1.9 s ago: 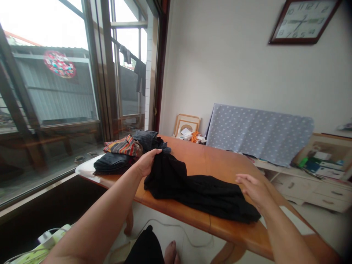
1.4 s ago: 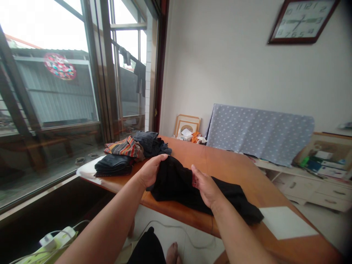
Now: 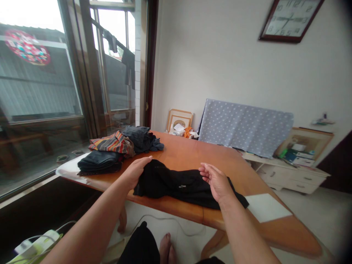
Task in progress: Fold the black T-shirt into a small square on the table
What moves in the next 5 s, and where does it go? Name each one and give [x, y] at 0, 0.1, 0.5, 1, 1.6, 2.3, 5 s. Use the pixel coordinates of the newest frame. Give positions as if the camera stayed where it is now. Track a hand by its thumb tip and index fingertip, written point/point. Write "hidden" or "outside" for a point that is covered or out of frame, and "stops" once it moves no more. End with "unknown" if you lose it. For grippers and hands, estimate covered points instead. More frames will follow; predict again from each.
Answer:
black T-shirt: [184, 186] [183, 186] [184, 186] [184, 187] [185, 184] [188, 184] [193, 160]
left hand: [154, 159]/[155, 161] [153, 160]/[154, 162] [160, 165]/[155, 168] [155, 180]/[154, 177] [153, 162]/[150, 162] [148, 155]/[147, 157] unknown
right hand: [207, 165]/[203, 165] [219, 167]/[216, 167] [227, 177]/[225, 174] [224, 188]/[223, 188] [227, 180]/[226, 179] [232, 177]/[234, 178] [253, 138]/[258, 130]

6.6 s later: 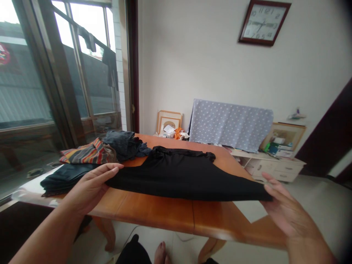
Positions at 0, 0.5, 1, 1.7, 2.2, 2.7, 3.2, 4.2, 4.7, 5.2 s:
black T-shirt: [184, 177] [186, 159] [187, 149] [191, 165] [186, 180] [185, 183] [184, 184] [180, 189] stops

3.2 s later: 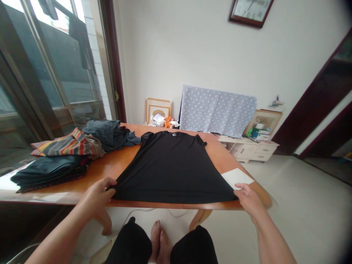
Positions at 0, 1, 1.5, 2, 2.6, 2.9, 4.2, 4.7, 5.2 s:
left hand: [115, 191]/[116, 185] [135, 210]/[153, 195] unknown
right hand: [234, 191]/[235, 187] [206, 186]/[205, 187] [205, 185]/[206, 186] [206, 184]/[206, 186] [206, 183]/[206, 186] [206, 183]/[206, 186] [225, 192]/[228, 193] [228, 193]/[229, 199] [228, 193]/[228, 198]

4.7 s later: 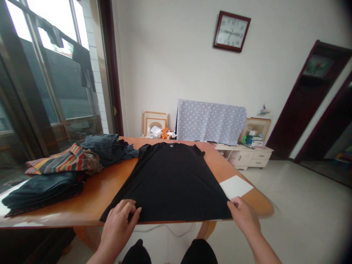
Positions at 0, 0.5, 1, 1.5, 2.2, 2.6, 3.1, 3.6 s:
black T-shirt: [169, 181] [172, 181] [172, 180] [173, 182] [172, 182] [162, 179] [173, 182] [171, 183]
left hand: [139, 211]/[134, 216] [140, 211]/[134, 216] [140, 211]/[135, 215] [139, 210]/[135, 216] [168, 213]/[168, 208] [192, 206]/[192, 197] [148, 197]/[147, 194] [126, 199]/[123, 193]
right hand: [230, 202]/[232, 208] [230, 202]/[231, 207] [230, 203]/[231, 207] [230, 203]/[231, 208] [216, 191]/[217, 195] [188, 190]/[188, 194] [236, 196]/[236, 198] [234, 200]/[232, 199]

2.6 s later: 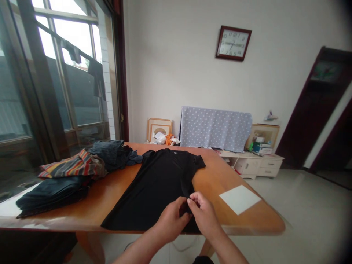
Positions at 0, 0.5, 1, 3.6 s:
black T-shirt: [162, 187] [172, 190] [172, 191] [182, 188]
left hand: [193, 217]/[193, 207] [149, 205]/[148, 201] [128, 205]/[125, 199] [165, 148]/[163, 147]
right hand: [189, 200]/[189, 203] [241, 209]/[241, 211] [238, 213]/[237, 211] unknown

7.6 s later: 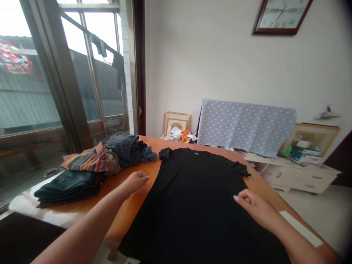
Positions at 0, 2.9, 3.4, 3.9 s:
black T-shirt: [197, 205] hidden [194, 193] [195, 190]
right hand: [236, 198]/[241, 204] [192, 169]/[192, 172] stops

